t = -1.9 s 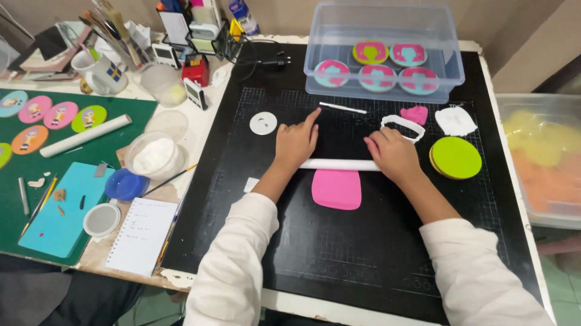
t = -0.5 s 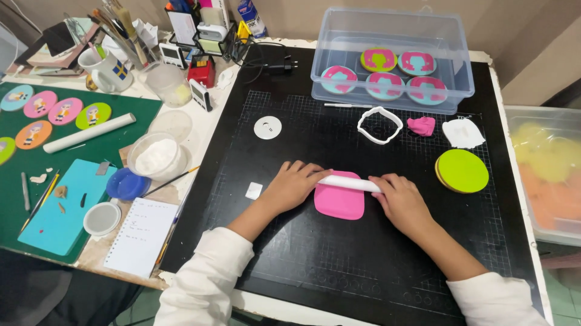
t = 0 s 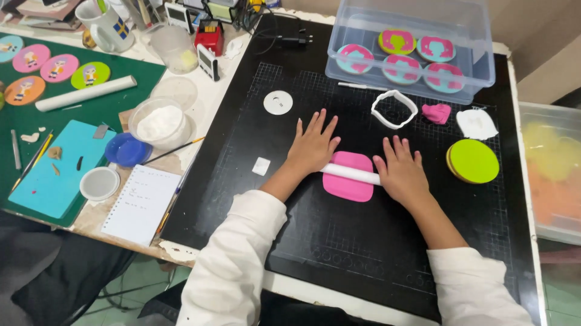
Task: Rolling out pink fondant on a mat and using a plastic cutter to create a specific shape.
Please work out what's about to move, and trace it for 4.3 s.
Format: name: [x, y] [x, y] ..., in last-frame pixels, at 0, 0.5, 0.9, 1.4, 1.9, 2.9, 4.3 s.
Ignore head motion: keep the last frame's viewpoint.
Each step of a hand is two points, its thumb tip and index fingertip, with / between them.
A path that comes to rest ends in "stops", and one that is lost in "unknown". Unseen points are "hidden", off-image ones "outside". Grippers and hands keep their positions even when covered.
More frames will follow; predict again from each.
white rolling pin: [350, 173] [346, 193] [340, 207] [349, 168] [347, 180] [354, 170] [349, 199]
left hand: [339, 137]/[336, 119] [324, 168]/[324, 150] [319, 195]/[319, 172] [328, 164]/[333, 145] [336, 147]/[332, 126] [314, 170]/[331, 156] [311, 199]/[322, 181]
right hand: [375, 155]/[384, 141] [367, 202]/[375, 180] [367, 222]/[365, 204] [378, 181]/[375, 165] [373, 174]/[382, 158] [391, 183]/[384, 170] [382, 214]/[382, 196]

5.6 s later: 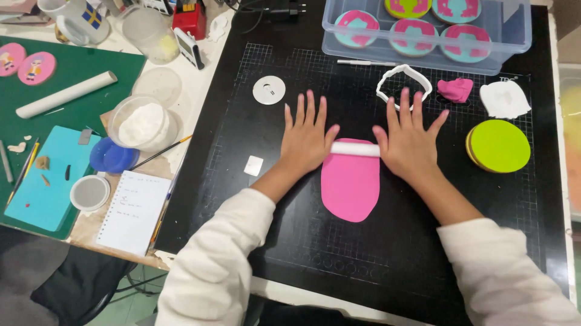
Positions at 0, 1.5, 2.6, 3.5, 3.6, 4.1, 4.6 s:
white rolling pin: [356, 149] [350, 157] [349, 177] [348, 177] [350, 189] [344, 230] [421, 189]
left hand: [338, 129]/[324, 101] [338, 109]/[334, 84] [304, 182]/[315, 161] [324, 155]/[315, 131] [319, 174]/[310, 151] [290, 234]/[304, 210] [269, 233]/[266, 205]
right hand: [374, 130]/[389, 104] [375, 132]/[388, 110] [399, 194]/[383, 174] [372, 176]/[385, 149] [373, 197]/[380, 169] [405, 254]/[379, 235] [446, 246]/[452, 221]

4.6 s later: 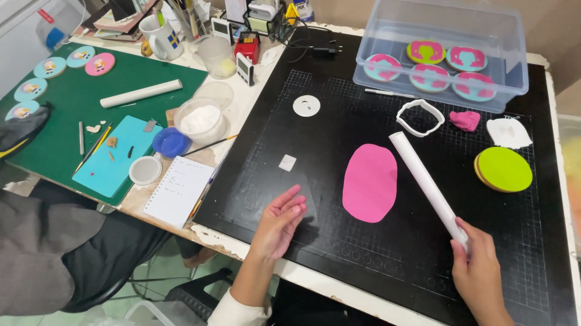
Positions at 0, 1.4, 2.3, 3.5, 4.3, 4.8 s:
white rolling pin: [432, 193] [448, 186] [446, 189] [443, 191] [399, 193] [373, 200]
left hand: [300, 209]/[299, 188] [282, 179]/[279, 198] [381, 175]/[381, 150] [368, 187]/[373, 166] [334, 145]/[335, 129] [350, 182]/[346, 159]
right hand: [454, 244]/[459, 222] [463, 237]/[474, 219] [466, 239]/[473, 221] [465, 241]/[470, 222] [439, 234]/[434, 210] [397, 201]/[406, 184]

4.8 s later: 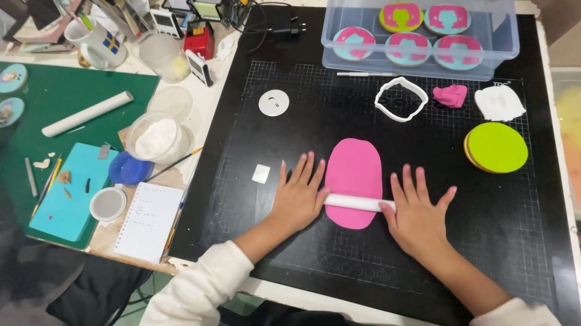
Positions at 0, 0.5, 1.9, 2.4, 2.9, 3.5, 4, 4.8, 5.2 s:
white rolling pin: [358, 203] [354, 158] [345, 124] [348, 184] [342, 222] [291, 122] [295, 132] [294, 141] [294, 141]
white plastic outline cutter: [400, 99] [400, 99] [400, 99] [400, 99] [400, 99] [397, 96] [401, 167] [345, 192] [346, 192]
left hand: [329, 188]/[323, 161] [328, 105]/[328, 90] [358, 245]/[369, 209] [337, 148]/[330, 120] [330, 239]/[329, 202] [276, 157]/[273, 132] [287, 153]/[277, 127] [317, 190]/[315, 198] [320, 200]/[319, 201]
right hand: [384, 200]/[392, 177] [391, 118]/[381, 108] [374, 144]/[374, 129] [370, 164]/[377, 141] [370, 243]/[368, 220] [395, 123]/[397, 109] [419, 187]/[416, 167] [367, 223]/[368, 208] [369, 225]/[368, 209]

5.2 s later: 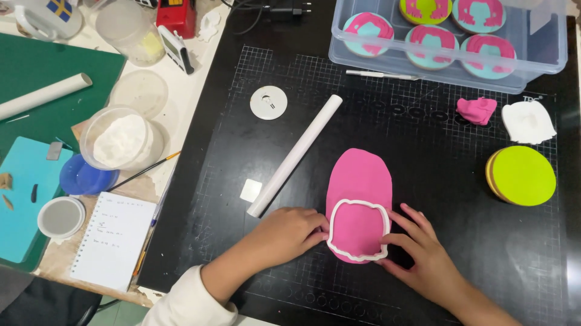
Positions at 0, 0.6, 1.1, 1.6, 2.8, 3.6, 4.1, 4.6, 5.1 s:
white plastic outline cutter: [359, 231] [358, 226] [358, 226] [361, 225] [362, 237] [358, 238] [357, 240] [361, 245] [365, 247]
left hand: [326, 235]/[325, 234] [327, 233]/[326, 228] [328, 232]/[328, 225] [326, 236]/[328, 226] [348, 259]/[351, 204] [342, 254]/[343, 204] [340, 247]/[343, 200] [340, 253]/[345, 204] [337, 254]/[344, 209]
right hand: [379, 261]/[380, 245] [380, 261]/[381, 235] [378, 263]/[385, 234] [387, 260]/[386, 225] [368, 263]/[377, 206] [367, 257]/[365, 206] [372, 264]/[366, 210] [380, 269]/[372, 216] [384, 268]/[370, 212]

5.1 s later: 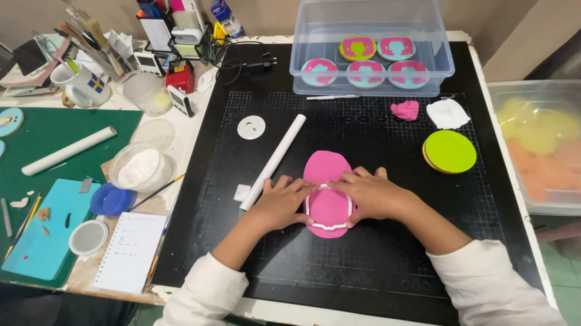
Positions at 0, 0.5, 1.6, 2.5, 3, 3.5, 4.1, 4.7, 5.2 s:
white plastic embossing stamp: [448, 113] [444, 112] [384, 193] [383, 191] [334, 209] [331, 207] stops
left hand: [313, 223]/[315, 190] [314, 220]/[318, 184] [312, 223]/[316, 189] [313, 225]/[315, 188] [311, 224]/[315, 186] [312, 225]/[316, 187] [332, 231]/[320, 206] [312, 213]/[311, 214] [313, 220]/[315, 219]
right hand: [349, 227]/[334, 187] [449, 115]/[459, 116] [381, 198]/[398, 200] [386, 196]/[383, 182] [337, 214]/[336, 202] [333, 212]/[334, 200] [331, 214]/[331, 203] [346, 219]/[337, 218] [349, 219]/[347, 225]

